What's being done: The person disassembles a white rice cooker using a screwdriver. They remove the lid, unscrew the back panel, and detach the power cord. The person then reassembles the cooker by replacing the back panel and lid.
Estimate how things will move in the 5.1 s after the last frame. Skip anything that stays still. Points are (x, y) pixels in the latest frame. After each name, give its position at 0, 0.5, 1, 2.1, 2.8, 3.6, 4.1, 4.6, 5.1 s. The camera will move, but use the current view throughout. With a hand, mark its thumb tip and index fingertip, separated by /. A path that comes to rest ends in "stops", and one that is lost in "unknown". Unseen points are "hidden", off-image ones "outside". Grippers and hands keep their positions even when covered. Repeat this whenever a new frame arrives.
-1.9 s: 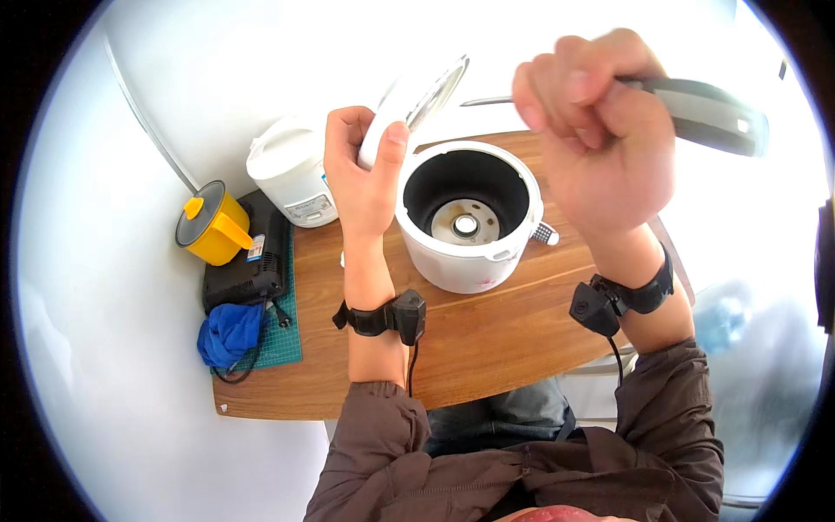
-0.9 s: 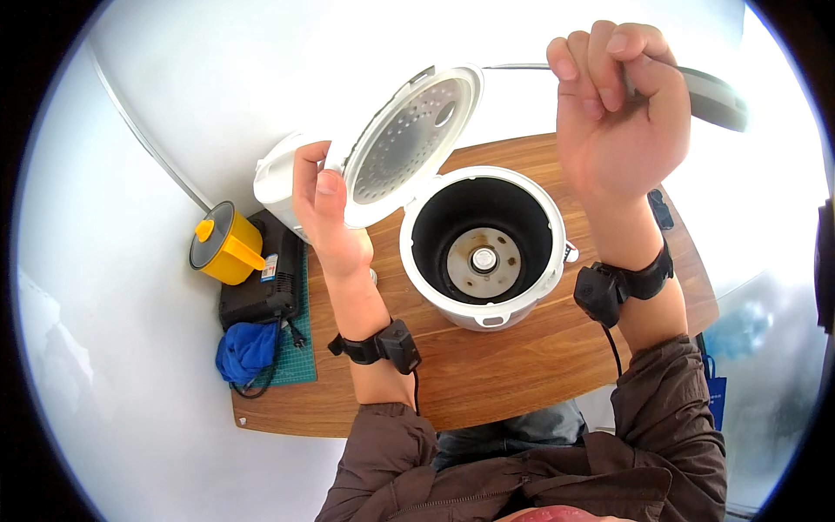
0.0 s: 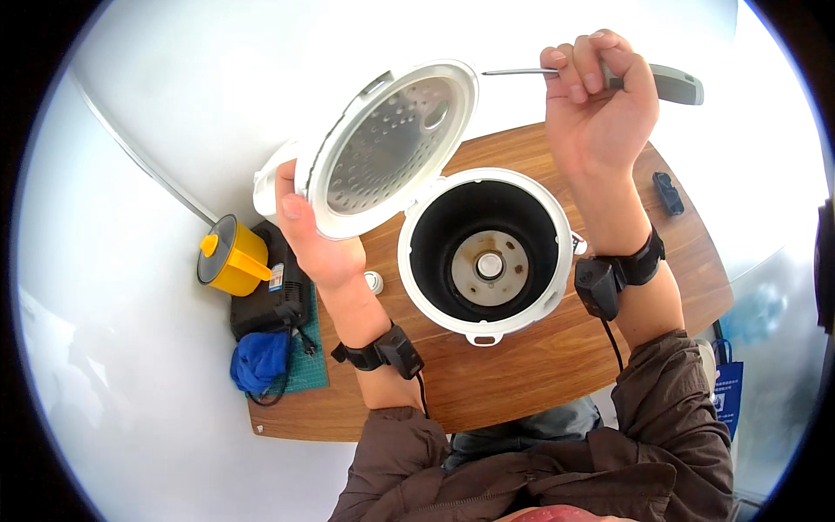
white rice cooker with hinged lid: (481, 251) (483, 253) (486, 250) (489, 243) (487, 246) (441, 287) (434, 286) (452, 285) (461, 281)
gray-handled screwdriver: (607, 77) (608, 72) (604, 83) (588, 96) (556, 58) (517, 325) (503, 318) (499, 50) (425, 152)
left hand: (277, 203)/(305, 150) (261, 209)/(280, 157) (302, 209)/(325, 176) (309, 200)/(322, 166) (325, 199)/(336, 171) (362, 185)/(356, 182) (367, 188)/(356, 189) (409, 189)/(381, 191) (421, 187)/(392, 185)
right hand: (608, 51)/(604, 48) (614, 48)/(614, 44) (607, 61)/(611, 64) (594, 74)/(590, 74) (577, 19)/(586, 33) (459, 310)/(466, 329) (478, 336)/(475, 313) (450, 43)/(453, 84) outside/(407, 27)

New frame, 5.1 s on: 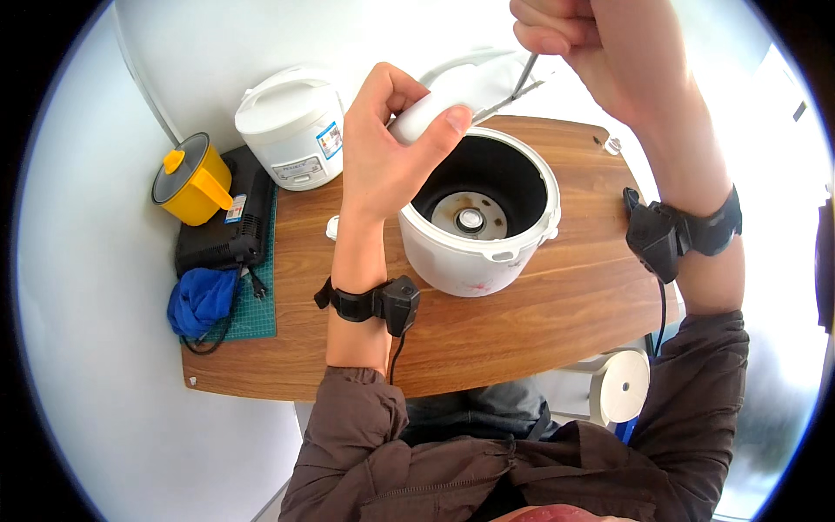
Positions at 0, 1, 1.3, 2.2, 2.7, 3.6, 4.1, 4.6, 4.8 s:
white rice cooker with hinged lid: (476, 209) (492, 204) (491, 196) (561, 188) (564, 192) (583, 186) (546, 194) (537, 191) (543, 190)
gray-handled screwdriver: (530, 65) (650, 99) (657, 117) (662, 124) (648, 121) (635, 131) (643, 142) (633, 135) (622, 126)
left hand: (465, 110)/(427, 104) (361, 107)/(381, 82) (350, 67)/(352, 54) (551, 53)/(492, 44) (556, 94)/(506, 73) (604, 86)/(526, 86) (547, 64)/(490, 83) (522, 15)/(480, 65) (532, 19)/(487, 72)
right hand: outside (690, 66)/(645, 41) (697, 102)/(662, 71) (703, 102)/(682, 104) (687, 98)/(666, 105) (674, 119)/(645, 111) (686, 138)/(660, 121) (667, 125)/(645, 134) (653, 112)/(638, 123)

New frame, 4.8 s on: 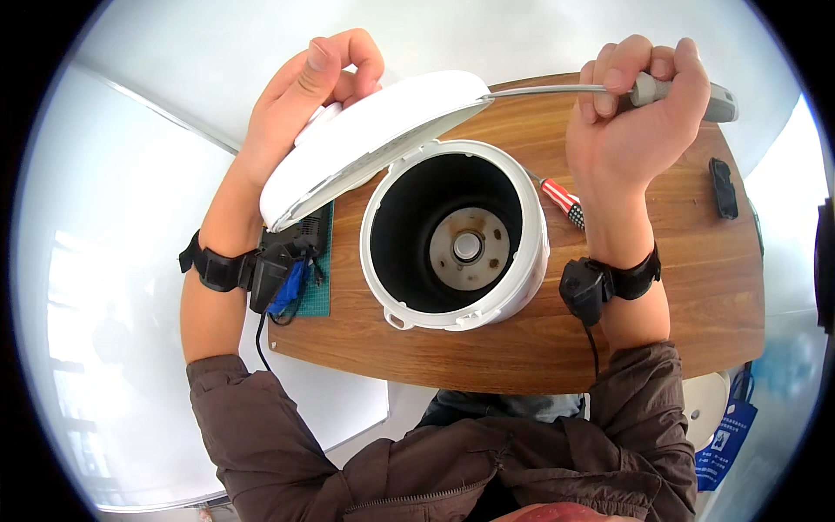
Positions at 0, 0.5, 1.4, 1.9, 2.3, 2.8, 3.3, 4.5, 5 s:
white rice cooker with hinged lid: (451, 235) (458, 238) (464, 259) (467, 257) (461, 256) (462, 253) (466, 256) (461, 256) (451, 241)
gray-handled screwdriver: (633, 90) (641, 75) (576, 43) (610, 170) (598, 172) (622, 114) (625, 115) (560, 141) (625, 205)
left hand: (313, 42)/(368, 97) (341, 75)/(374, 124) (311, 72)/(373, 107) (318, 148)/(400, 91) (383, 95)/(448, 80) (382, 80)/(438, 66) (387, 80)/(445, 67) (419, 170)/(466, 91) (425, 90)/(480, 87)
right hand: (687, 55)/(660, 81) (682, 3)/(674, 48) outside/(643, 24) (649, 151)/(608, 149) (627, 149)/(590, 144) (634, 84)/(609, 97) (636, 85)/(603, 95) (515, 157)/(549, 141) (452, 202)/(550, 137)

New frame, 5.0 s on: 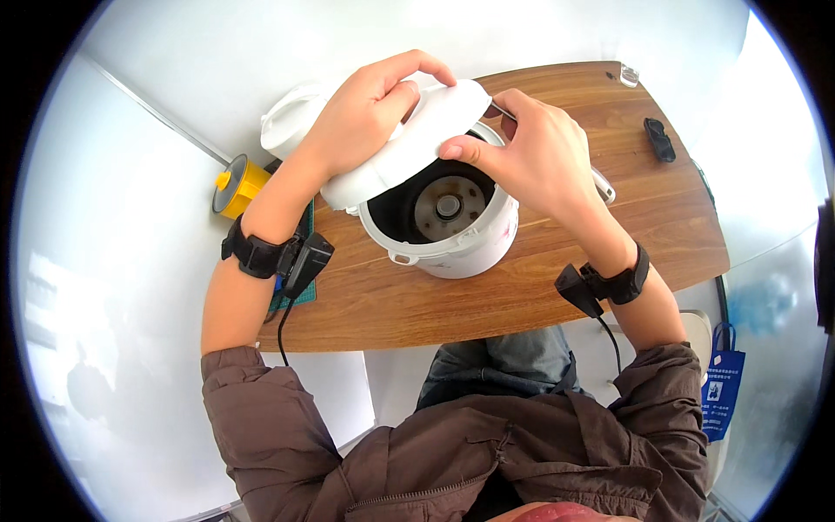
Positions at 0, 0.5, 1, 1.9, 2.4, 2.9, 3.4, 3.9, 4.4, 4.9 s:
white rice cooker with hinged lid: (434, 196) (431, 197) (437, 203) (449, 207) (449, 204) (442, 192) (442, 188) (440, 202) (446, 203) (448, 210)
gray-handled screwdriver: (555, 151) (558, 152) (514, 123) (495, 97) (497, 102) (505, 112) (508, 114) (566, 134) (572, 127) (561, 159)
left hand: (412, 90)/(447, 87) (410, 92)/(449, 90) (413, 92)/(449, 97) (397, 86)/(434, 86) (401, 84)/(439, 88) (410, 88)/(444, 91) (415, 88)/(447, 92) (423, 90)/(445, 83) (410, 74)/(433, 73) (410, 75)/(432, 79)
right hand: (436, 159)/(497, 118) (437, 163)/(498, 119) (515, 133)/(511, 130) (545, 133)/(545, 118) (501, 117)/(508, 115) (437, 165)/(498, 126) (443, 166)/(497, 133) (507, 108)/(506, 102) (500, 101)/(496, 91) (504, 103)/(488, 130)

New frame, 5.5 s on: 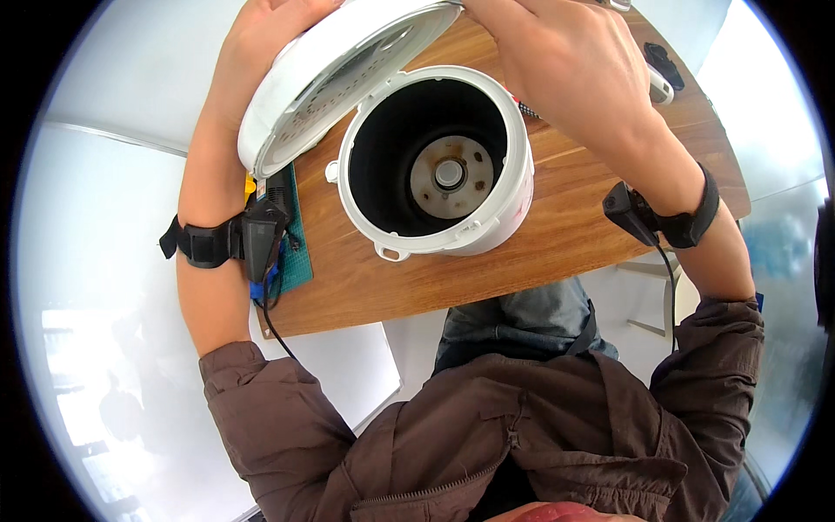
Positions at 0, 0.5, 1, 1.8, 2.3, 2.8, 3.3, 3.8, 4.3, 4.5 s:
white rice cooker with hinged lid: (433, 159) (440, 159) (447, 169) (451, 177) (446, 183) (446, 186) (437, 185) stops
gray-handled screwdriver: (581, 52) (579, 70) (556, 36) (524, 3) outside (539, 4) (504, 25) (510, 20) (522, 21) (534, 41)
left hand: outside outside/(376, 2) outside outside outside outside (349, 10)/(391, 10) (352, 17)/(390, 9) (355, 20)/(399, 9) (367, 27)/(415, 19)
right hand: (509, 41)/(508, 23) (480, 18)/(467, 41) (514, 28)/(531, 33) (542, 14)/(564, 17) (557, 1)/(582, 0) (549, 13)/(567, 9) (491, 38)/(533, 38) (513, 40)/(550, 36) (539, 37)/(576, 36) (570, 55)/(588, 46)

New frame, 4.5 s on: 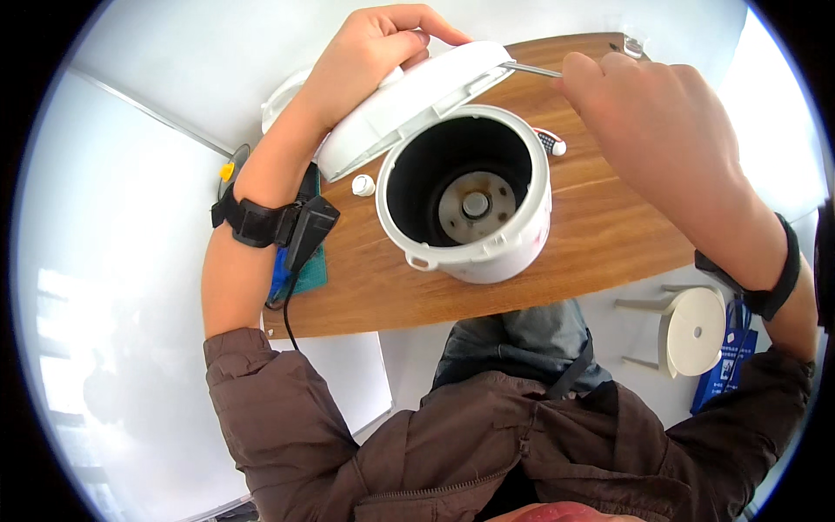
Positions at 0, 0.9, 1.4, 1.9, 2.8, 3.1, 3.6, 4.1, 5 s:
white rice cooker with hinged lid: (463, 192) (485, 186) (467, 194) (469, 187) (479, 182) (468, 186) (474, 192) (476, 201) (460, 211)
gray-handled screwdriver: (557, 76) (540, 15) (537, 29) (535, 38) (534, 19) (527, 12) (513, 2) outside hidden
left hand: (418, 46)/(459, 45) (416, 26)/(451, 27) (412, 12)/(433, 13) (418, 25)/(443, 26) (418, 28)/(450, 25) (393, 18)/(423, 19) (378, 9)/(401, 15) (375, 2)/(403, 11) outside/(396, 8)
right hand: (586, 90)/(602, 82) (665, 44)/(698, 58) outside/(641, 4) (538, 47)/(569, 57) (584, 26)/(616, 37) outside outside outside/(582, 19) (646, 56)/(651, 62)

